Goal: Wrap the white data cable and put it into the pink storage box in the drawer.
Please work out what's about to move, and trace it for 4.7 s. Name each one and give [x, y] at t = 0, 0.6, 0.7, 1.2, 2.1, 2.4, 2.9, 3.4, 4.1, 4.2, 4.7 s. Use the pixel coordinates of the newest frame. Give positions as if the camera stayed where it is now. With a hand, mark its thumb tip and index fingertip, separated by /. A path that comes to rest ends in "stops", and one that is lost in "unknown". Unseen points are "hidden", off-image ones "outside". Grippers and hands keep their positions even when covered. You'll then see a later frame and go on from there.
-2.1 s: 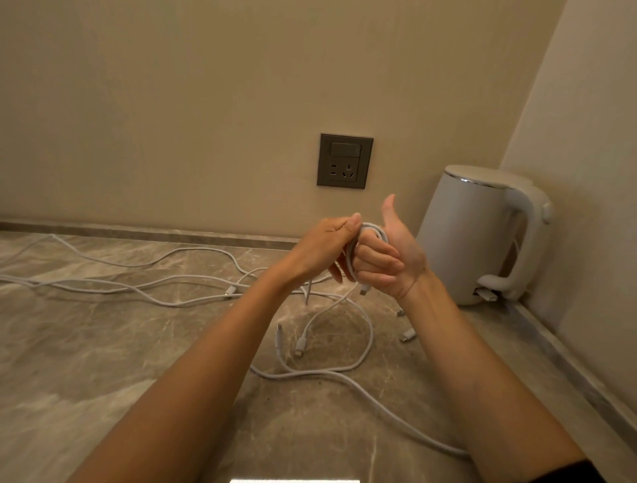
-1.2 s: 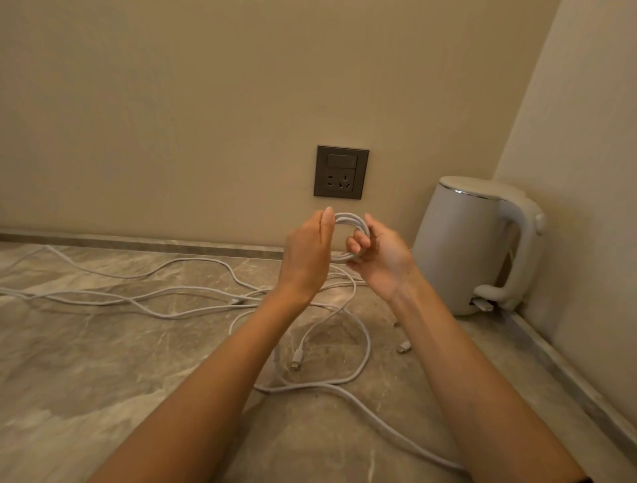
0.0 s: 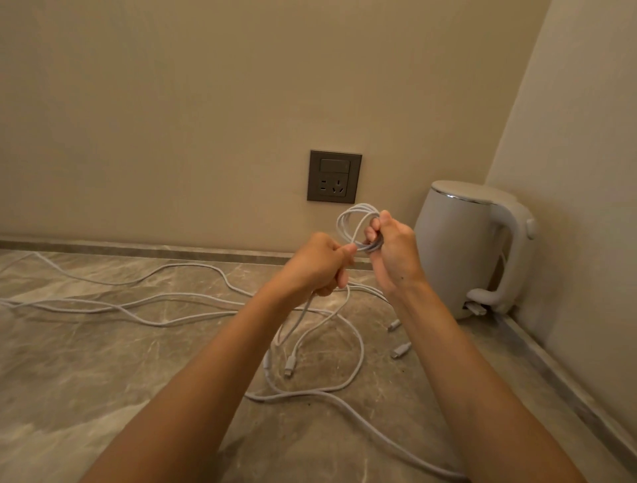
white data cable: [358, 227] [362, 222] [365, 220] [355, 249] [353, 235] [364, 221] [366, 216] [332, 274] [344, 248] [343, 244] [342, 241]
left hand: [352, 243]/[354, 270] [353, 233]/[356, 228] [356, 235]/[358, 222] [328, 253]/[336, 260] [341, 220]/[344, 238] [346, 230]/[352, 248] [336, 243]/[337, 262] [304, 241]/[299, 247] [336, 232]/[344, 237] [333, 240]/[345, 240] [344, 241]/[339, 235]
right hand: [381, 212]/[373, 228] [382, 212]/[383, 215] [384, 212]/[387, 214] [363, 219]/[378, 234] [361, 223]/[351, 237] [383, 212]/[380, 214] [385, 208]/[393, 212] [334, 249]/[345, 265] [342, 232]/[337, 236] [341, 230]/[336, 234] [341, 227]/[338, 232]

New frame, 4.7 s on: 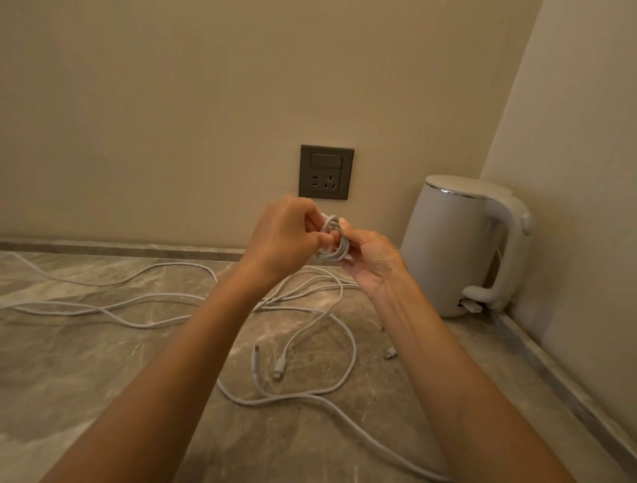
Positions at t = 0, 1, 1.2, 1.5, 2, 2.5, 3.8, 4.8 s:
white data cable: [333, 238] [321, 240] [321, 240] [328, 240] [333, 234] [338, 223] [319, 247] outside
left hand: [335, 238]/[329, 232] [310, 232]/[306, 220] [315, 228]/[308, 225] [323, 238]/[318, 229] [311, 236]/[322, 222] [321, 223]/[318, 215] [294, 237]/[294, 249] outside
right hand: [333, 224]/[329, 228] [322, 227]/[319, 233] [322, 226]/[318, 233] [330, 227]/[324, 237] [341, 222]/[335, 229] [354, 212]/[348, 219] [332, 242]/[329, 256] outside

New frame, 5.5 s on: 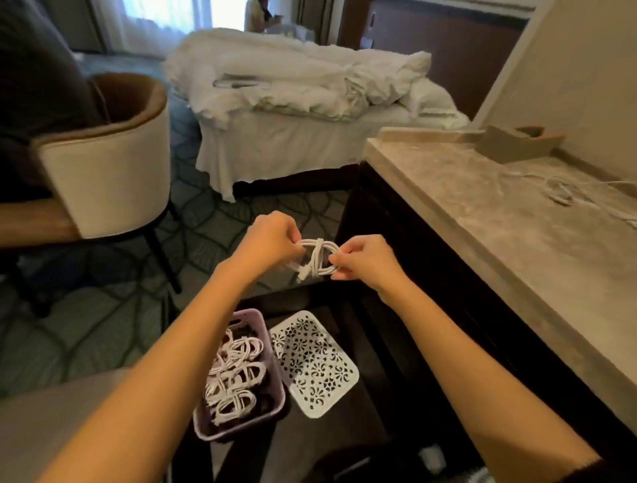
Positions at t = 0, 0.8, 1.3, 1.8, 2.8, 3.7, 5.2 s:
white data cable: [317, 257] [229, 354] [220, 364] [220, 369] hidden hidden hidden
right hand: [332, 259]/[335, 261] [248, 350]/[246, 351] [236, 370]/[223, 365] [234, 373]/[223, 366] [437, 211]/[422, 198] outside unknown

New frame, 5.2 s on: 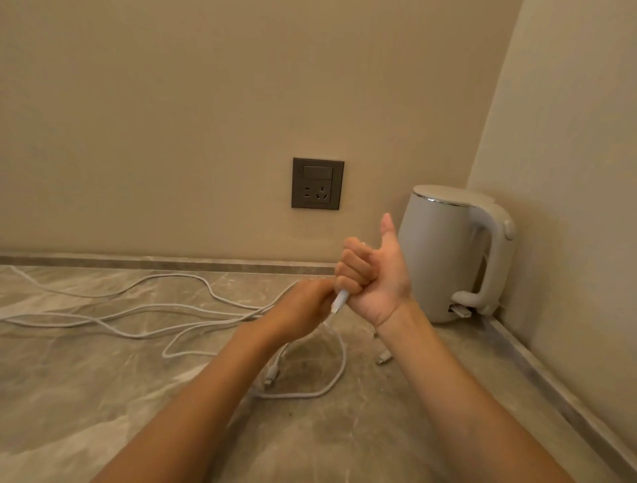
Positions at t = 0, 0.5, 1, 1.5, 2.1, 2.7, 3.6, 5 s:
white data cable: [341, 298] [349, 290] [331, 286] [336, 254] [354, 266] [326, 279] [356, 268] [365, 261]
left hand: [338, 298]/[342, 303] [344, 314]/[342, 330] [326, 265]/[309, 281] [325, 251]/[316, 286] [349, 301]/[336, 320] [319, 247]/[311, 261] [345, 304]/[337, 319] [350, 289]/[340, 300]
right hand: [381, 216]/[372, 261] [377, 220]/[349, 257] [337, 233]/[321, 297] [341, 214]/[342, 265] [380, 215]/[339, 256] [341, 227]/[332, 296] [403, 220]/[371, 241] [393, 222]/[347, 243]

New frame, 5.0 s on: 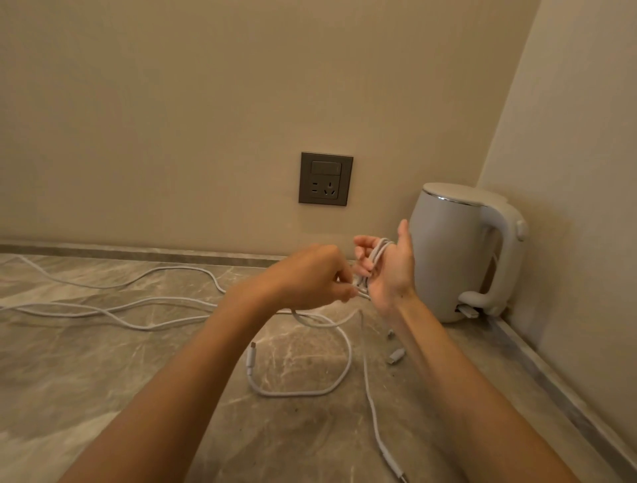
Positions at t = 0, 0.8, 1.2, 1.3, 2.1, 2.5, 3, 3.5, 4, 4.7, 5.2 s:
white data cable: [373, 259] [337, 276] [343, 256] [343, 253] [338, 247] [326, 260] [314, 272] [324, 251] [339, 232] [347, 241] [313, 286]
left hand: [358, 287]/[347, 298] [334, 247]/[323, 248] [339, 230]/[337, 267] [341, 230]/[343, 269] [308, 241]/[330, 270] [312, 222]/[304, 254] [322, 222]/[306, 251] [320, 220]/[313, 226] [329, 242]/[336, 257] [324, 258]/[337, 260] [317, 240]/[306, 249]
right hand: [403, 220]/[356, 240] [352, 222]/[342, 285] [369, 209]/[368, 269] [373, 209]/[369, 273] [381, 220]/[355, 273] [346, 232]/[333, 263] [324, 242]/[321, 258] [336, 237]/[331, 255] [364, 219]/[356, 231] [367, 233]/[374, 231] [320, 269]/[330, 279]

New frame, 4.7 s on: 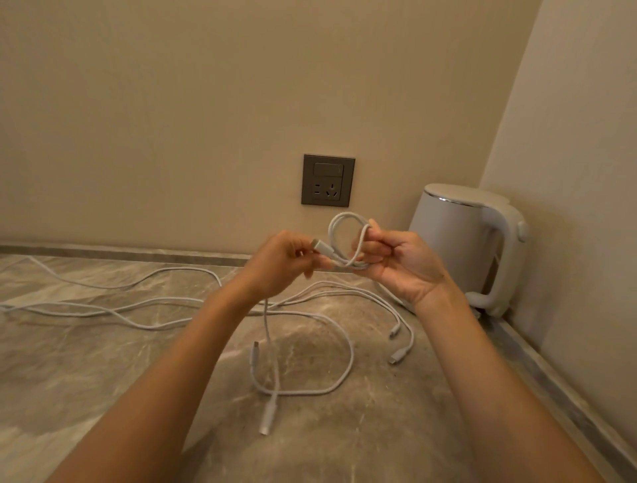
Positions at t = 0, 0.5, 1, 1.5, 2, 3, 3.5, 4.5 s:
white data cable: [348, 242] [315, 287] [344, 251] [361, 223] [356, 222] [325, 278] [338, 252] [334, 270]
left hand: [326, 258]/[338, 261] [318, 241]/[308, 250] [337, 224]/[335, 235] [349, 240]/[347, 247] [334, 239]/[333, 243] [318, 235]/[319, 238] [336, 250]/[338, 244] [336, 266]/[326, 256]
right hand: [367, 234]/[375, 232] [321, 269]/[332, 279] [343, 241]/[338, 242] [377, 218]/[380, 216] [373, 219]/[382, 221] [328, 264]/[326, 269] [338, 247]/[332, 246] [332, 255]/[329, 263]

